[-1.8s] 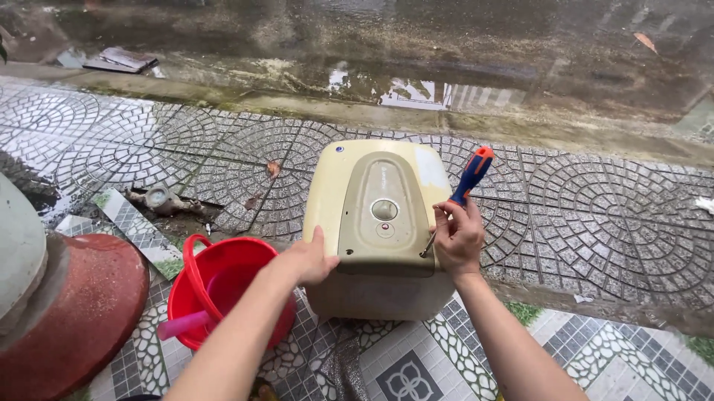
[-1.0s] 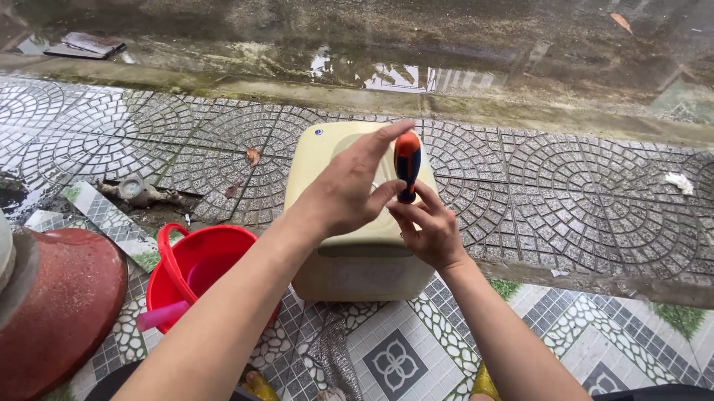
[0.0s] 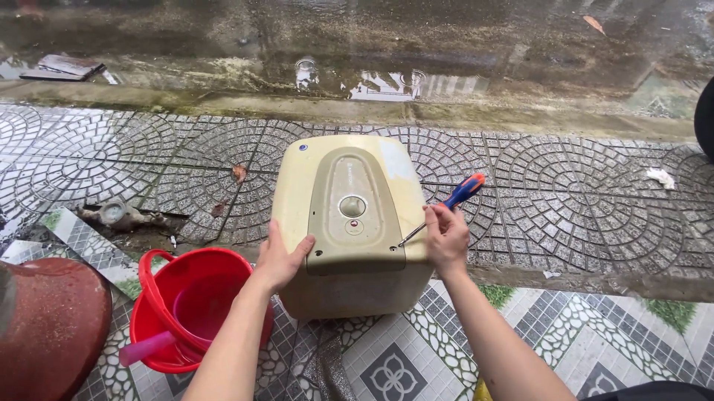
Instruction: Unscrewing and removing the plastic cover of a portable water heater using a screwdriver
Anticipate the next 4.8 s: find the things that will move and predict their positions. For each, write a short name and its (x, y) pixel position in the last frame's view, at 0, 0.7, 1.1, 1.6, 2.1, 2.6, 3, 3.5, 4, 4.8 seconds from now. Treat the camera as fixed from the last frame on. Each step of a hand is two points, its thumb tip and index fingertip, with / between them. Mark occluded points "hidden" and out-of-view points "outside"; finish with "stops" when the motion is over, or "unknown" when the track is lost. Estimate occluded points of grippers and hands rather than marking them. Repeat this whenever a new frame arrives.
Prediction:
blue and orange screwdriver: (451, 203) (378, 203) (383, 210) (400, 210) (408, 206) (405, 204) (407, 204) (409, 204) (403, 200) (399, 206)
left hand: (313, 238)/(272, 223) (367, 198)/(378, 161) (374, 204)/(392, 177) (393, 208)/(418, 180) (394, 213)/(424, 186) (387, 214)/(420, 186) (388, 214)/(422, 185) (386, 215)/(428, 184) (412, 210)/(422, 174) (397, 208)/(446, 156)
right hand: (429, 210)/(426, 208) (380, 226)/(376, 227) (422, 199)/(412, 207) (429, 190)/(416, 211) (390, 234)/(419, 206) (387, 232)/(417, 210) (387, 229)/(418, 207) (389, 228)/(419, 206) (389, 226)/(421, 204) (392, 223)/(423, 200)

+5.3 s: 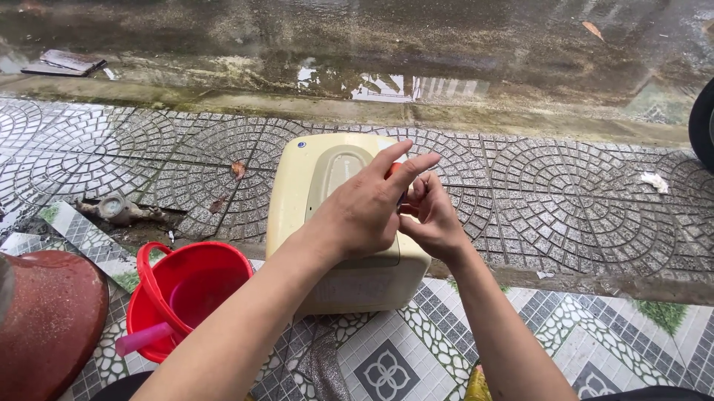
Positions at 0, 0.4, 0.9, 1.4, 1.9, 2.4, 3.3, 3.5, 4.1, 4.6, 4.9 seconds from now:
left hand: (393, 206)/(436, 153) (404, 213)/(425, 148) (394, 208)/(424, 139) (393, 211)/(422, 140) (394, 211)/(429, 150) (396, 209)/(429, 148) (414, 219)/(427, 153) (401, 217)/(444, 164) (405, 215)/(434, 157) (404, 207)/(425, 156) (389, 210)/(429, 154)

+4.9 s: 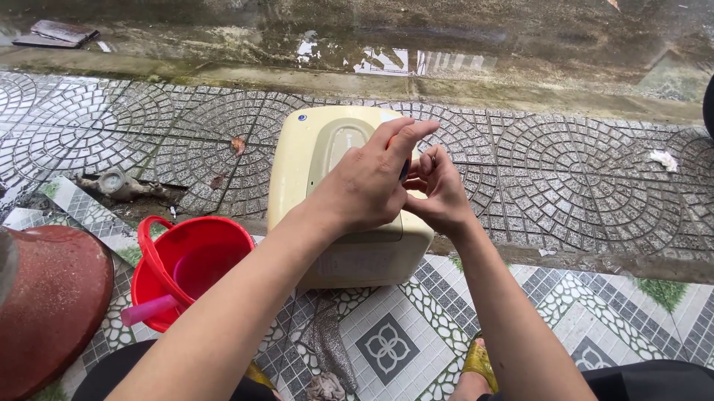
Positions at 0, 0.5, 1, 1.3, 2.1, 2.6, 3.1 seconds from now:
blue and orange screwdriver: (404, 173) (404, 171) (404, 168) (402, 171) (392, 170) (381, 165) (370, 131)
left hand: (393, 181)/(435, 121) (406, 182)/(431, 112) (397, 177)/(431, 116) (390, 181)/(431, 127) (407, 174)/(385, 154) (397, 158)/(373, 136) (382, 105)/(348, 92)
right hand: (391, 195)/(424, 172) (394, 190)/(423, 174) (390, 192)/(423, 173) (389, 193)/(423, 173) (386, 215)/(407, 186) (384, 230)/(404, 201) (442, 192)/(459, 183)

